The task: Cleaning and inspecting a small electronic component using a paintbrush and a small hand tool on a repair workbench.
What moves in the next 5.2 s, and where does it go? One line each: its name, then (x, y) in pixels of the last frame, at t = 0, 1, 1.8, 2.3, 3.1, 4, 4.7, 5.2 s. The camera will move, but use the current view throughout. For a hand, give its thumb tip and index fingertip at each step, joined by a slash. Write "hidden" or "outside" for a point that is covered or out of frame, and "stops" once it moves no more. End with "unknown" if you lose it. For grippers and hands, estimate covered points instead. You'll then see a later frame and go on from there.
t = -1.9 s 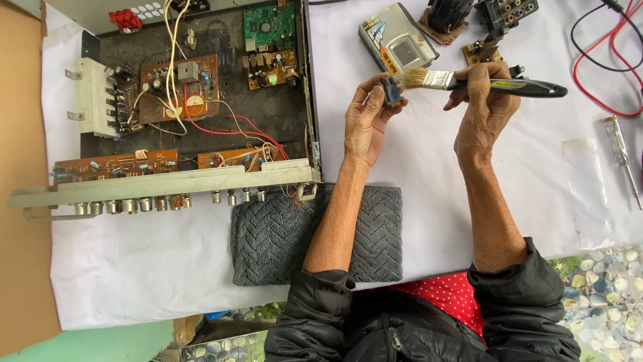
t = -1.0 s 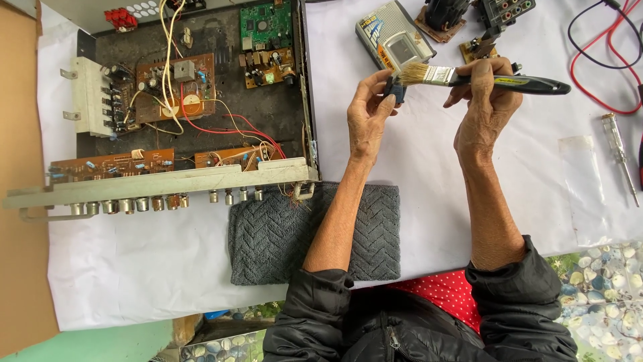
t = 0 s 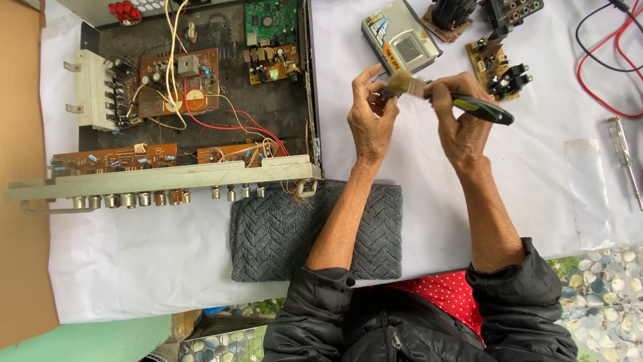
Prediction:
black-handled paintbrush: (448, 97) (465, 88) (466, 89) (476, 84) (472, 89) (465, 93) (482, 88) (466, 91)
small dark electronic connector component: (387, 92) (414, 88) (415, 85) (405, 89) (402, 90) (396, 89) (399, 85) (402, 89)
left hand: (392, 103)/(377, 69) (422, 100)/(410, 72) (423, 99)/(403, 74) (405, 105)/(393, 79) (400, 106)/(394, 80) (400, 104)/(390, 81) (399, 103)/(389, 81) (404, 105)/(395, 81)
right hand: (438, 83)/(431, 93) (426, 77)/(428, 88) (432, 72)/(433, 80) (465, 70)/(459, 76) (459, 74)/(452, 83) (455, 80)/(446, 91) (470, 73)/(459, 83) (455, 77)/(447, 86)

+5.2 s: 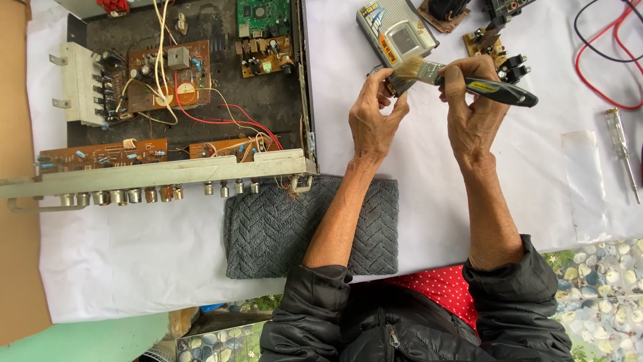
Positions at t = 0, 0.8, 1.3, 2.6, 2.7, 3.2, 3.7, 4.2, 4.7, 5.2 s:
black-handled paintbrush: (464, 82) (469, 84) (474, 83) (466, 83) (470, 82) (466, 84) (481, 80) (459, 84) (467, 87) (457, 90)
small dark electronic connector component: (399, 81) (391, 78) stops
left hand: (401, 98)/(392, 73) (399, 93)/(386, 73) (393, 88)/(378, 71) (394, 88)/(383, 71) (395, 88)/(386, 71) (392, 89)/(387, 71) (397, 90)/(390, 71) (393, 89)/(385, 73) (392, 87)/(382, 73) (393, 86)/(385, 69)
right hand: (453, 68)/(445, 78) (456, 70)/(450, 79) (462, 70)/(455, 83) (453, 69)/(451, 79) (457, 67)/(454, 77) (452, 72)/(450, 82) (469, 63)/(461, 72) (450, 70)/(444, 80) (455, 71)/(444, 77) (446, 76)/(437, 78)

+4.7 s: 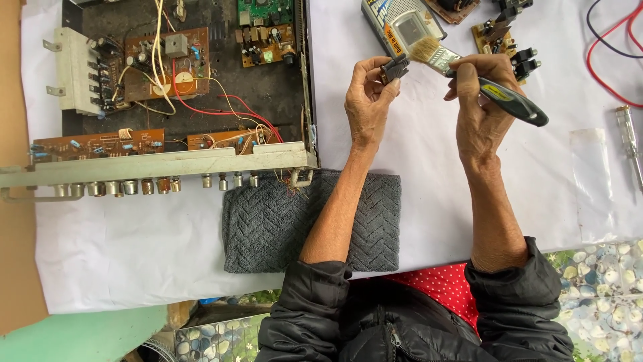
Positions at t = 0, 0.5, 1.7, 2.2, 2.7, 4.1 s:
black-handled paintbrush: (476, 80) (466, 84) (460, 88) (469, 82) (470, 82) (461, 75)
small dark electronic connector component: (395, 68) (395, 68) (397, 71) (398, 68) (403, 69) (417, 71)
left hand: (398, 80)/(388, 66) (399, 79)/(391, 61) (400, 82)/(395, 64) (396, 77)/(392, 62) (395, 74)/(398, 63) (409, 82)/(411, 67)
right hand: (465, 64)/(453, 70) (455, 69)/(446, 71) (450, 74)/(439, 79) (458, 67)/(449, 71) (459, 69)/(448, 72) (448, 65)/(445, 60)

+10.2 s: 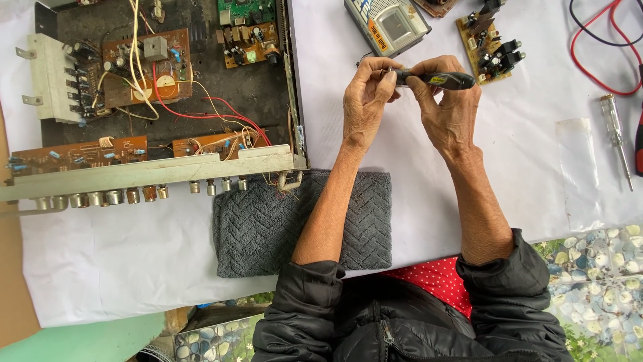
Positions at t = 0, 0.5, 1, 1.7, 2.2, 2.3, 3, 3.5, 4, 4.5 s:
black-handled paintbrush: (434, 77) (437, 76) (483, 67) (458, 71) (467, 67) (461, 73) (466, 73) (477, 66) (475, 67) (469, 70)
small dark electronic connector component: (401, 76) (400, 70) (388, 65) (391, 67) (394, 71) (393, 74) (392, 72) (389, 66) stops
left hand: (392, 74)/(399, 70) (392, 75)/(395, 66) (392, 80)/(377, 48) (395, 81)/(378, 46) (399, 85)/(386, 49) (398, 83)/(382, 48) (397, 83)/(378, 46) (387, 76)/(374, 40) (394, 77)/(385, 43) (394, 80)/(386, 46)
right hand: (410, 75)/(413, 78) (413, 70)/(417, 67) (464, 55)/(456, 59) (439, 61)/(438, 61) (454, 58)/(446, 55) (447, 63)/(437, 62) (456, 62)/(442, 68) (462, 54)/(448, 60) (463, 55)/(448, 62) (457, 59)/(445, 66)

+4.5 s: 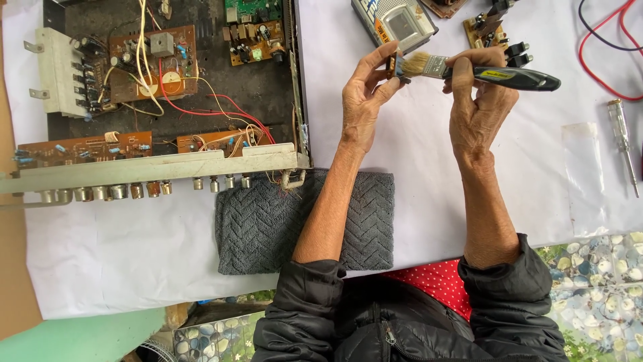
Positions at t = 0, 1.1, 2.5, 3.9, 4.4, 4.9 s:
black-handled paintbrush: (476, 72) (477, 72) (476, 74) (483, 70) (488, 66) (494, 66)
left hand: (400, 81)/(393, 46) (399, 78)/(394, 47) (396, 83)/(392, 57) (398, 81)/(390, 65) (403, 79)/(389, 56) (400, 82)/(388, 55)
right hand: (465, 61)/(452, 67) (465, 60)/(453, 63) (462, 62)/(454, 58) (470, 55)/(458, 62) (479, 50)/(464, 59) (484, 51)/(469, 57)

